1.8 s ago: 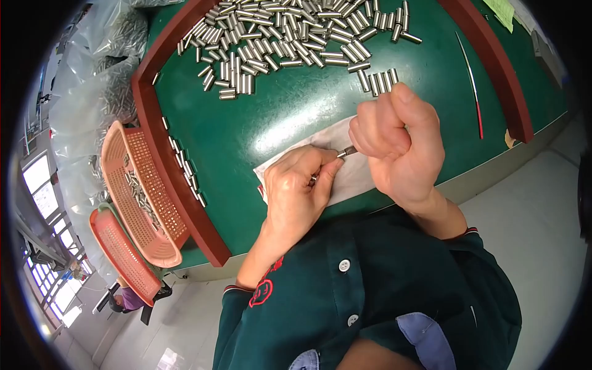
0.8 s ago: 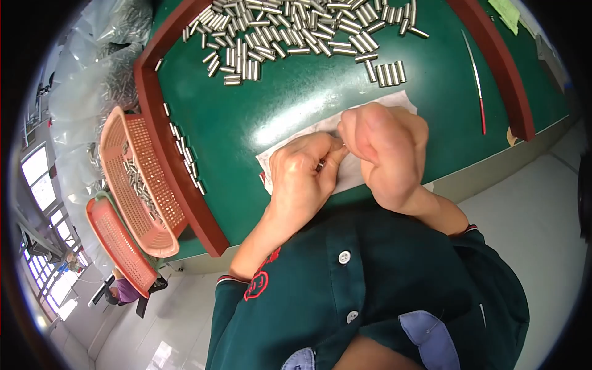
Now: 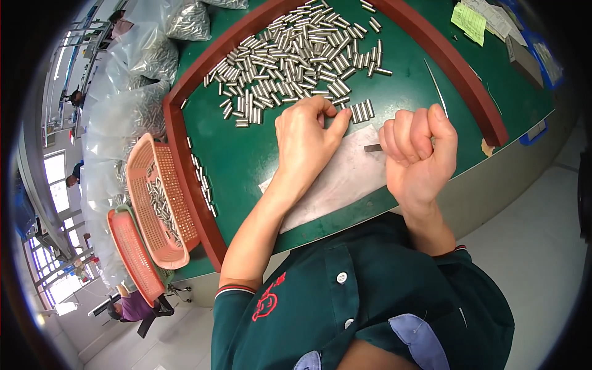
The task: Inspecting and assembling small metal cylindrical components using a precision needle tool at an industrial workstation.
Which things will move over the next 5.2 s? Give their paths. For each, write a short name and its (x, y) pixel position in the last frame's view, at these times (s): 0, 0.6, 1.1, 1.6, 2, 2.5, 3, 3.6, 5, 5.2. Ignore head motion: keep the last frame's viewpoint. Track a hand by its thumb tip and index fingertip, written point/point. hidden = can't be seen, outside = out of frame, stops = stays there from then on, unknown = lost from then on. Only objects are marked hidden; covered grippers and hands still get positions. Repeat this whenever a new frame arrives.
flat dark metal hand tool: (374, 148) (344, 162) (329, 168) (326, 166) (319, 162) (327, 163) (375, 150) (381, 156) (326, 162) (324, 161)
small steel cylinder: (343, 107) (327, 174) (327, 175) (327, 175) (326, 175) (327, 173) hidden hidden hidden hidden
small steel cylinder: (354, 114) (354, 114) (354, 114) (354, 114) (354, 114) (354, 114) (354, 114) (342, 115) (328, 174) (329, 173)
left hand: (340, 117)/(326, 121) (320, 181)/(315, 178) (323, 182)/(318, 180) (323, 184)/(319, 181) (324, 187)/(320, 185) (322, 183)/(318, 183) (311, 131)/(319, 149) (335, 122)/(327, 119) (324, 179)/(318, 178) (325, 179)/(319, 180)
right hand: (435, 107)/(426, 154) (388, 107)/(389, 156) (356, 115)/(367, 159) (354, 109)/(364, 158) (347, 128)/(362, 174) (368, 117)/(377, 168) (441, 103)/(435, 155) (445, 110)/(439, 161) (358, 112)/(366, 159) (355, 116)/(365, 165)

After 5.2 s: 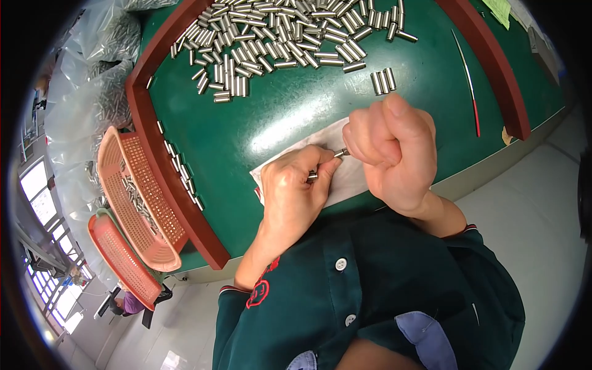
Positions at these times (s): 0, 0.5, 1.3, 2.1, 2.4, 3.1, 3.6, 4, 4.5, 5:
flat dark metal hand tool: (347, 152) (366, 152) (392, 153) (386, 165) (373, 159) (338, 157) (336, 155) (334, 155) (333, 155) hidden
small steel cylinder: (222, 99) (222, 99) (222, 99) (217, 106) (262, 129) (329, 156) stops
left hand: (332, 160)/(325, 162) (331, 160)/(325, 163) (138, 210)/(150, 200) (219, 110)/(213, 103) (256, 134)/(250, 130) (321, 164)/(317, 158) (320, 164)/(318, 157) unknown
right hand: (394, 95)/(398, 157) (364, 136)/(343, 173) (453, 117)/(438, 164) (460, 133)/(441, 177) (449, 125)/(431, 174) (390, 87)/(393, 147) (382, 88)/(387, 150) unknown

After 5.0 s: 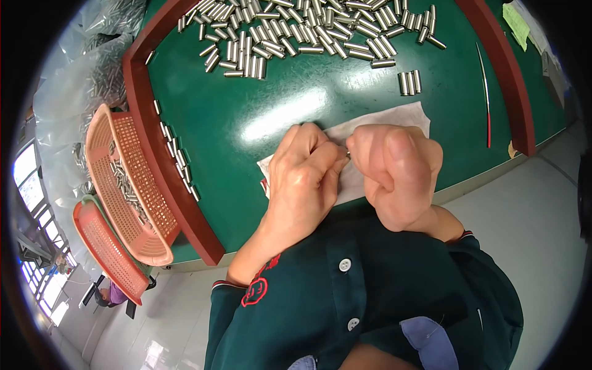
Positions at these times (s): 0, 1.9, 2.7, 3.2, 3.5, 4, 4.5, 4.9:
flat dark metal hand tool: hidden (368, 159) (366, 159) (363, 156) (358, 152) (356, 151) (355, 151) (350, 150)
small steel cylinder: (262, 68) (329, 146) (343, 153) stops
left hand: (334, 161)/(335, 156) (338, 151)/(310, 155) (332, 158)/(325, 156) (331, 158)/(326, 158) (331, 158)/(327, 161) stops
right hand: (396, 127)/(395, 182) (425, 110)/(412, 163) (421, 92)/(417, 154) (419, 91)/(413, 156) (414, 93)/(410, 155) unknown

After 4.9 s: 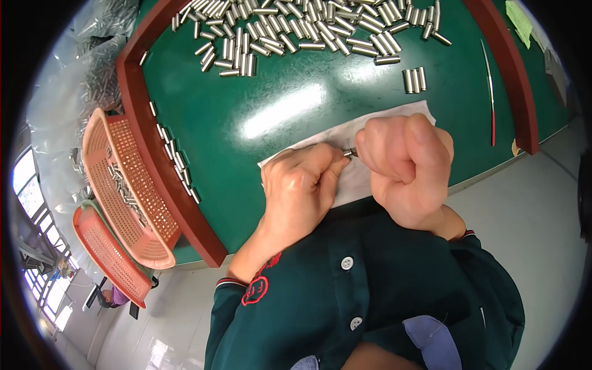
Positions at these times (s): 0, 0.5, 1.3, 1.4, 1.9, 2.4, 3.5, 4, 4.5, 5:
flat dark metal hand tool: (354, 152) (389, 165) (388, 169) (389, 170) (388, 167) (390, 164) (376, 162) (369, 152) (376, 156) (396, 190)
small steel cylinder: (347, 153) (305, 153) (294, 172) (273, 161) hidden hidden hidden hidden hidden hidden
small steel cylinder: (229, 73) (229, 73) (229, 73) (229, 73) (231, 80) (350, 157) (354, 154) (355, 153) (358, 151) (134, 279)
left hand: (336, 162)/(331, 163) (290, 157)/(305, 142) (274, 133)/(297, 140) (246, 125)/(277, 135) (234, 84)/(226, 78) (336, 162)/(340, 152) (343, 160)/(342, 153) (343, 160)/(340, 155) (345, 155)/(343, 154) (132, 254)/(131, 256)
right hand: (416, 111)/(409, 175) (451, 136)/(434, 182) (441, 140)/(428, 180) (445, 141)/(431, 180) (448, 130)/(437, 174) (464, 122)/(444, 171) (436, 95)/(428, 158) (434, 99)/(425, 162) (428, 91)/(425, 150) (436, 191)/(427, 210)

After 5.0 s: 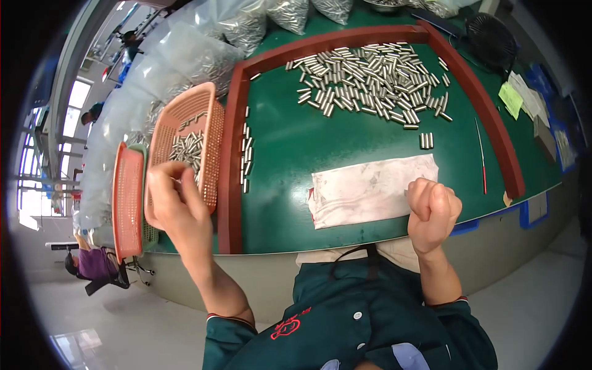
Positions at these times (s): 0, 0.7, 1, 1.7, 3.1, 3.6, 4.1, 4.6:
flat dark metal hand tool: (407, 193) (409, 195) (413, 195) (415, 194) (414, 196) (409, 195) (407, 188) (408, 163)
bunch of small steel cylinders: (247, 155) (247, 138) (249, 136) (265, 126) (314, 116) (346, 123) stops
small steel cylinder: hidden hidden hidden hidden hidden hidden (354, 135) (377, 181)
small steel cylinder: hidden hidden hidden hidden (308, 159) (360, 137) (376, 157) (376, 157)
left hand: (184, 171)/(183, 171) (264, 174)/(249, 156) (283, 168)/(257, 145) (282, 132)/(252, 116) (303, 172)/(283, 140) (353, 146)/(344, 118) (353, 144)/(350, 134) (366, 188)/(371, 183)
right hand: (434, 188)/(429, 219) (452, 181)/(441, 213) (458, 187)/(444, 218) (463, 185)/(447, 217) (446, 198)/(436, 223) (442, 201)/(431, 225) (452, 192)/(440, 222) (459, 129)/(452, 173)

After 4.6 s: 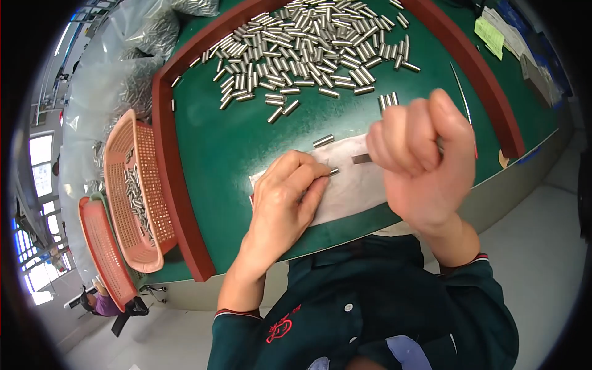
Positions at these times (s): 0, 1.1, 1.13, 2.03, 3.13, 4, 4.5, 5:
flat dark metal hand tool: (362, 158) (344, 164) (344, 164) hidden (367, 155) (360, 162) (347, 166) (343, 165)
small steel cylinder: (324, 141) (324, 141) (324, 141) (324, 141) (325, 142) (325, 174) (332, 172) (332, 172)
left hand: (321, 183)/(324, 177) (325, 182)/(324, 174) (324, 182)/(324, 174) (324, 180)/(323, 179) (325, 147)/(320, 138) (328, 183)/(317, 169) (323, 179)/(319, 178) (323, 180)/(318, 180)
right hand: (436, 93)/(432, 161) (396, 94)/(398, 155) (396, 94)/(398, 155) (366, 105)/(372, 167) (431, 96)/(423, 151) (416, 96)/(415, 153) (390, 93)/(395, 152) unknown

